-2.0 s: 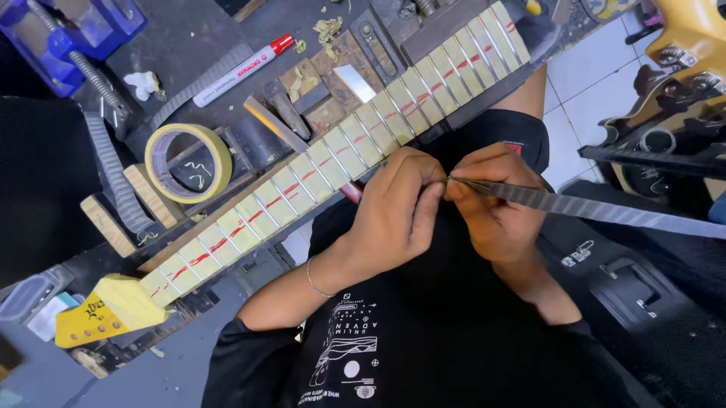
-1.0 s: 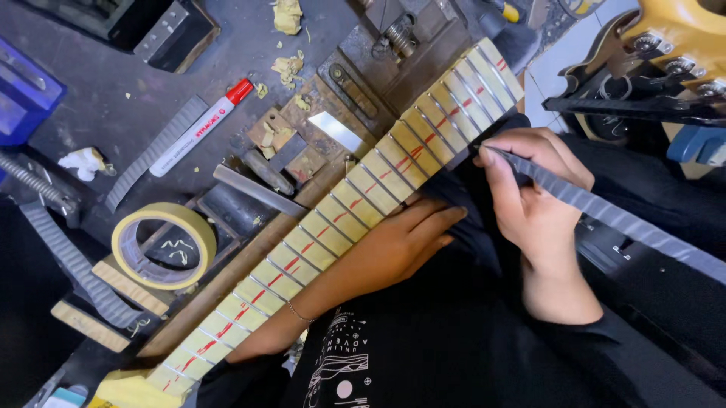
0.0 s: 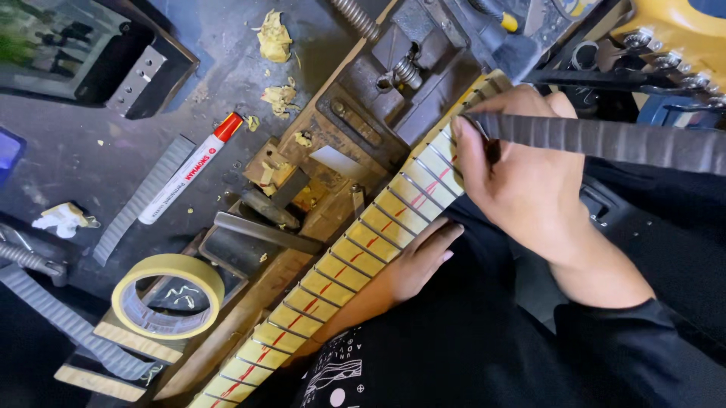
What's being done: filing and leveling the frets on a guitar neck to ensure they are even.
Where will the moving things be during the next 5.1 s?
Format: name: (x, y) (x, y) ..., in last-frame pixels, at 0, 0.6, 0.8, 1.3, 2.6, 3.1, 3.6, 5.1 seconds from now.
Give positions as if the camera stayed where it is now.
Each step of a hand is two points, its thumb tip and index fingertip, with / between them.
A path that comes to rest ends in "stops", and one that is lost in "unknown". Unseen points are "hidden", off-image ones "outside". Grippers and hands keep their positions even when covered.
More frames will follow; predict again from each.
long grey sandpaper strip: (601, 138) (607, 175) (609, 186) (610, 180) (622, 199) (622, 199) (619, 192) (613, 146)
left hand: (447, 255)/(459, 225) (453, 257)/(462, 225) (455, 258)/(464, 226) (448, 262)/(459, 225) (446, 253)/(457, 220) (446, 251)/(457, 218) (448, 248)/(456, 215) (442, 244)/(452, 211)
right hand: (460, 125)/(482, 124) (478, 142)/(496, 146) (487, 147)/(509, 147) (481, 142)/(500, 146) (494, 161)/(509, 158) (491, 156)/(505, 155) (479, 136)/(498, 136) (462, 119)/(475, 129)

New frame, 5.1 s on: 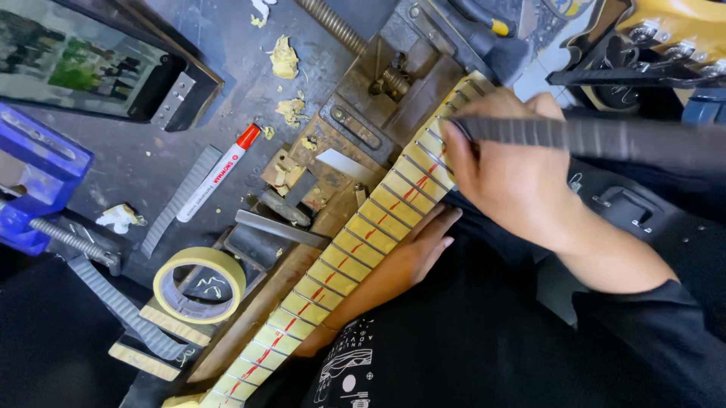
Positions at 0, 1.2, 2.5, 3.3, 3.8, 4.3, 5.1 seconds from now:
long grey sandpaper strip: (590, 137) (607, 177) (600, 121) (596, 122) (588, 95) (603, 203) (609, 185)
right hand: (447, 121)/(460, 129) (481, 156)/(498, 159) (450, 129)/(470, 130) (453, 125)/(467, 138) (438, 117)/(460, 119) (472, 148)/(489, 154) (481, 152)/(495, 156)

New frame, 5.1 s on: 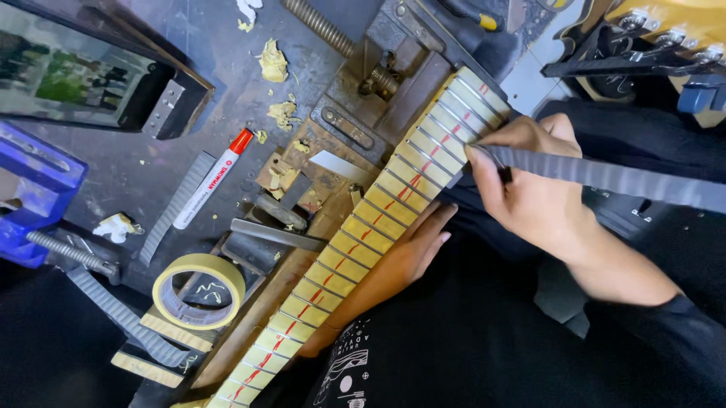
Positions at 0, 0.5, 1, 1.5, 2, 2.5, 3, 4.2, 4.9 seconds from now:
long grey sandpaper strip: (601, 175) (604, 194) (611, 171) (603, 164) (597, 161) (580, 146) (574, 135) (617, 212) (580, 204)
left hand: (443, 239)/(456, 205) (444, 238)/(455, 206) (448, 239)/(455, 208) (450, 241)/(455, 209) (449, 238)/(457, 209) (456, 235)/(460, 204) (456, 234)/(457, 202) (486, 224)/(489, 218) (479, 229)/(480, 212)
right hand: (472, 147)/(487, 150) (468, 149)/(482, 150) (466, 144)/(484, 149) (466, 148)/(484, 150) (471, 152)/(487, 157) (470, 146)/(491, 145) (470, 142)/(489, 143) (480, 215)/(484, 210) (469, 155)/(476, 154)

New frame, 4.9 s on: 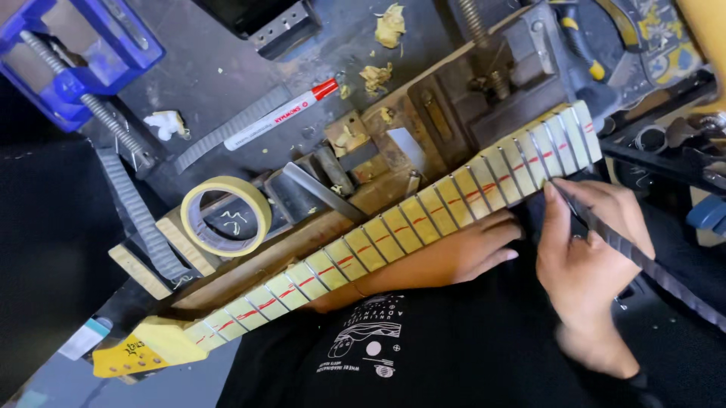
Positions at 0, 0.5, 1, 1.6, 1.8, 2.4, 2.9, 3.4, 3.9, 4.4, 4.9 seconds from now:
long grey sandpaper strip: (647, 264) (649, 237) (623, 264) (620, 243) (630, 260) (631, 231) (633, 205) (623, 179) (622, 203) (612, 267) (621, 275)
right hand: (553, 184)/(559, 185) (570, 179)/(570, 179) (550, 170)/(557, 169) (540, 149)/(553, 160) (544, 160)/(557, 174) (541, 153)/(556, 169) (536, 133)/(549, 151) (534, 129)/(541, 144) (535, 131)/(546, 150) (551, 166)/(564, 190) (552, 176)/(562, 200)

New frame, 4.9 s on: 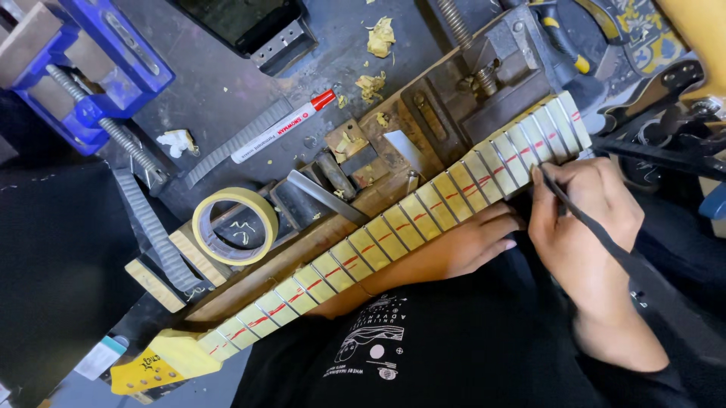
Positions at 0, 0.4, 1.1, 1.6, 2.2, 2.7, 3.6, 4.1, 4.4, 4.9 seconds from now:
long grey sandpaper strip: (618, 253) (616, 251) (615, 260) (627, 254) (634, 246) (614, 253) (583, 158) (573, 212) (619, 267) (607, 264)
right hand: (543, 163)/(554, 184) (538, 157)/(548, 171) (546, 167)/(555, 186) (538, 164)/(553, 181) (537, 159)/(555, 178) (535, 158)/(545, 166) (525, 120)/(532, 137) (524, 132)/(535, 143) (543, 169)/(554, 182) (539, 169)/(549, 178)

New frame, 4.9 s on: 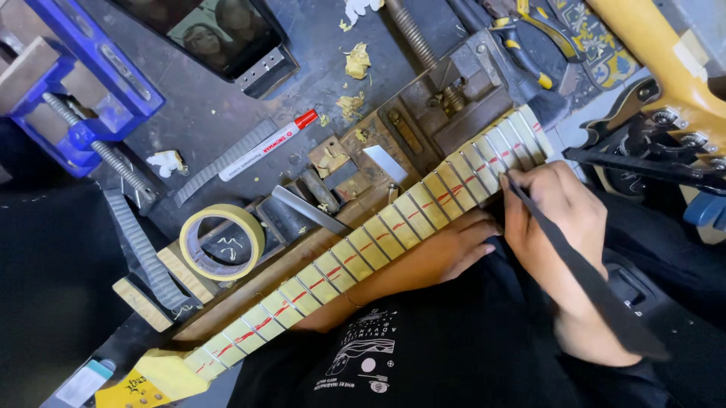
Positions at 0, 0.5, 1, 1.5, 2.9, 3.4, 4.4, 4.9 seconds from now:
long grey sandpaper strip: (576, 265) (598, 256) (592, 227) (564, 230) (537, 269) (526, 250) (559, 238) (536, 254)
right hand: (509, 178)/(518, 186) (512, 181)/(524, 195) (502, 164)/(514, 176) (493, 156)/(508, 167) (512, 172)/(514, 189) (506, 155)/(507, 175) (498, 158)/(506, 170) (506, 164)/(512, 180)

